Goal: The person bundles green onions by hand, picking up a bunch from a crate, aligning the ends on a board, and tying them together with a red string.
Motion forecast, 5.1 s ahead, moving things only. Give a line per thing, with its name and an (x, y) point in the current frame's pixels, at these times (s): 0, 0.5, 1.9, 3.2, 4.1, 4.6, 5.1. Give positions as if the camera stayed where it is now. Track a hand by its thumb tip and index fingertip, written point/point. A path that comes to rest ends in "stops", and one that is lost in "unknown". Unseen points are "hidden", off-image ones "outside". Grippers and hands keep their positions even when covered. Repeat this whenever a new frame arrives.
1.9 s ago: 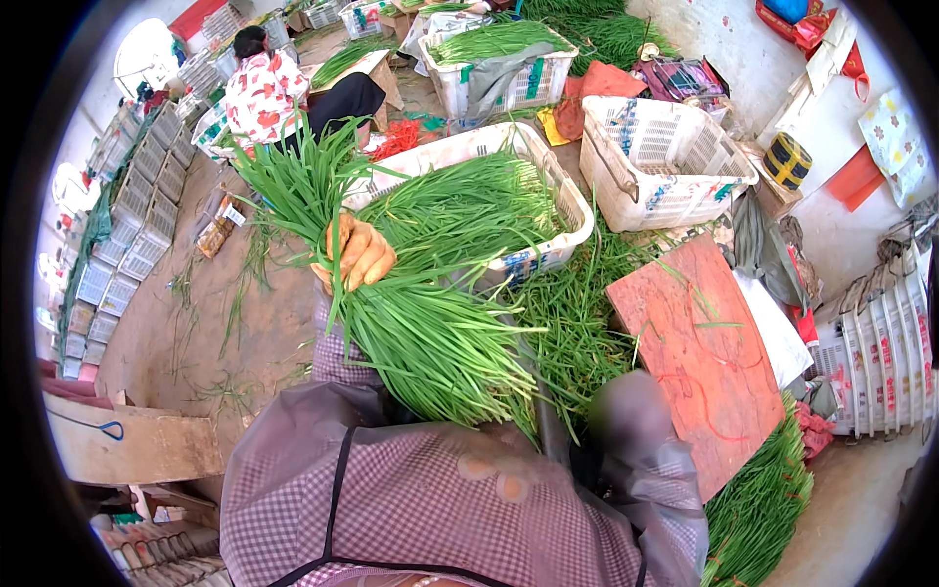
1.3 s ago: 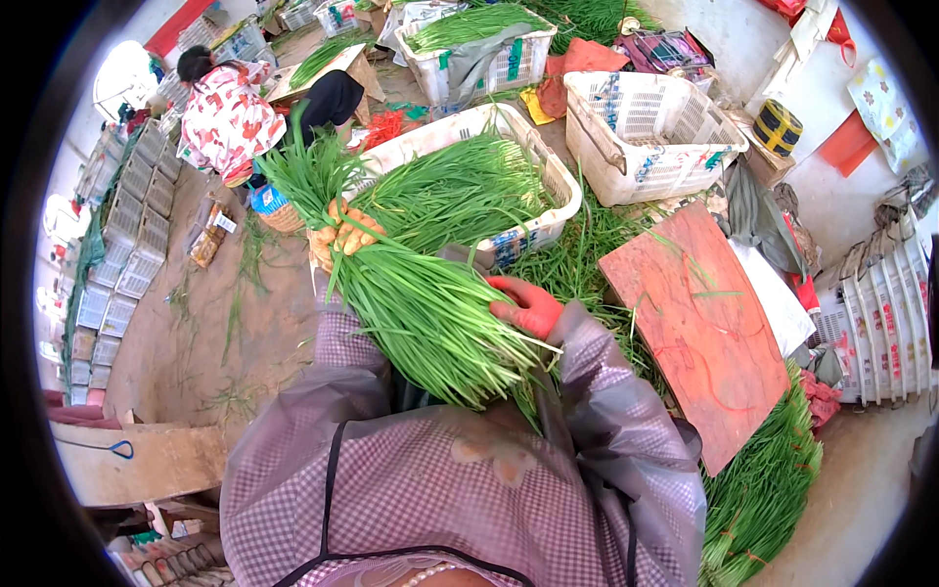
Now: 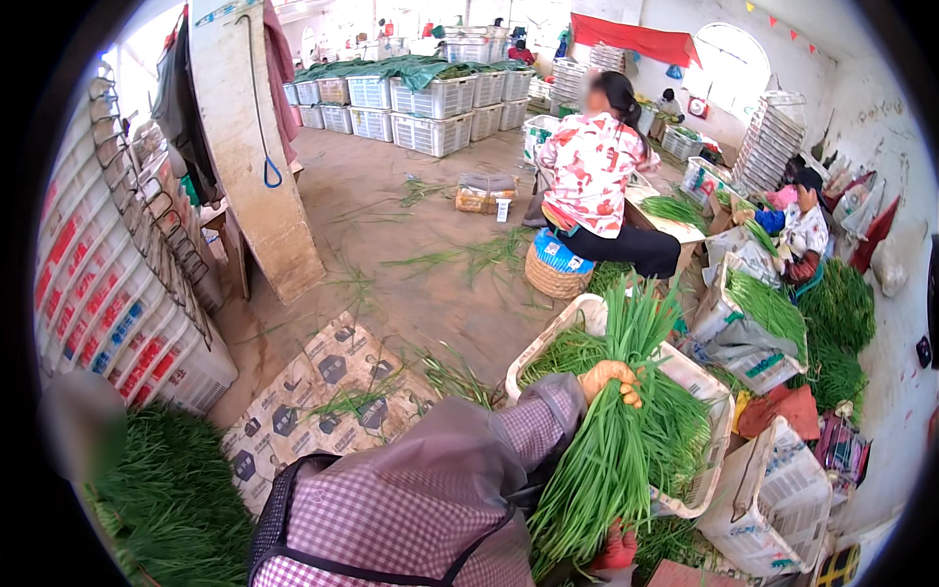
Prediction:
bunch of green onions: (610, 440) (603, 440) (600, 458) stops
left hand: (626, 376)/(618, 388) (623, 388)/(620, 396) (576, 395)/(580, 389) (586, 379)/(588, 379) (585, 379)/(587, 384) stops
right hand: (625, 530)/(621, 517) (626, 551)/(614, 553) (633, 568)/(625, 566) (601, 527)/(598, 516) (624, 544)/(630, 540) (614, 534)/(614, 524) (611, 519)/(611, 510)

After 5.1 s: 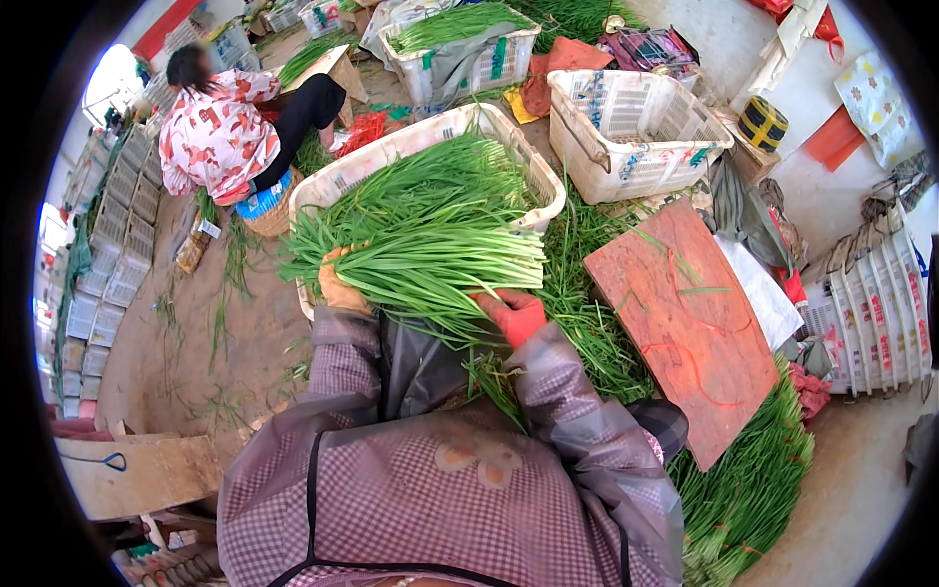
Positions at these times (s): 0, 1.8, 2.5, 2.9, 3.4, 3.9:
bunch of green onions: (420, 270) (391, 299) (395, 295) (405, 295) (409, 284) (413, 282)
left hand: (334, 251)/(341, 253) (304, 260)/(308, 265) (311, 252)/(316, 257) (318, 260)/(333, 260) (323, 252)/(329, 258) (327, 255)/(336, 249)
right hand: (480, 302)/(473, 295) (526, 441)/(518, 390) (498, 332)/(502, 319) (512, 340)/(512, 318) (530, 299)/(523, 309) (534, 307)/(532, 297)

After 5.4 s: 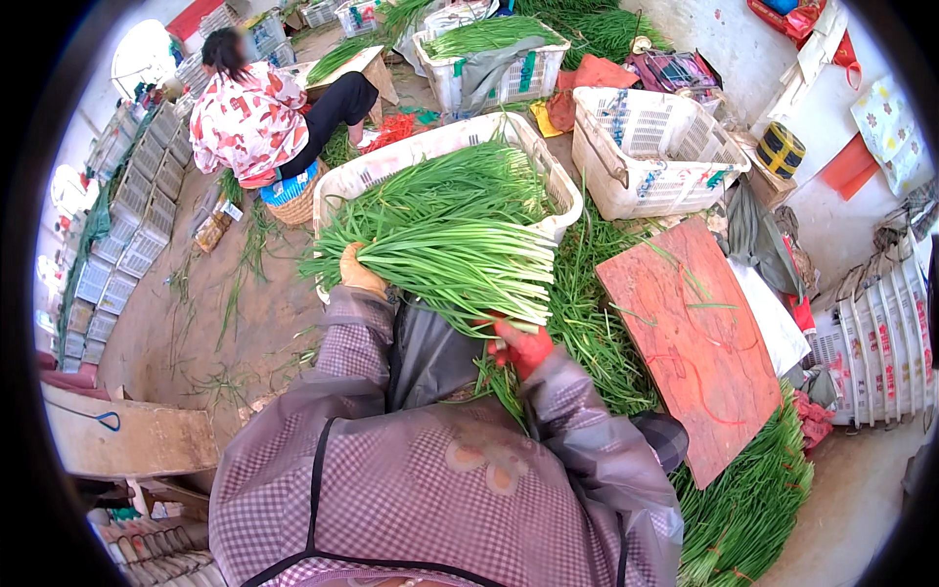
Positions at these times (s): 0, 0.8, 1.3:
bunch of green onions: (437, 266) (388, 287) (391, 284)
left hand: (355, 244)/(368, 239) (305, 242)/(308, 238) (296, 246)/(305, 248)
right hand: (502, 330)/(490, 318) (492, 353)/(488, 337) (589, 370)/(588, 363)

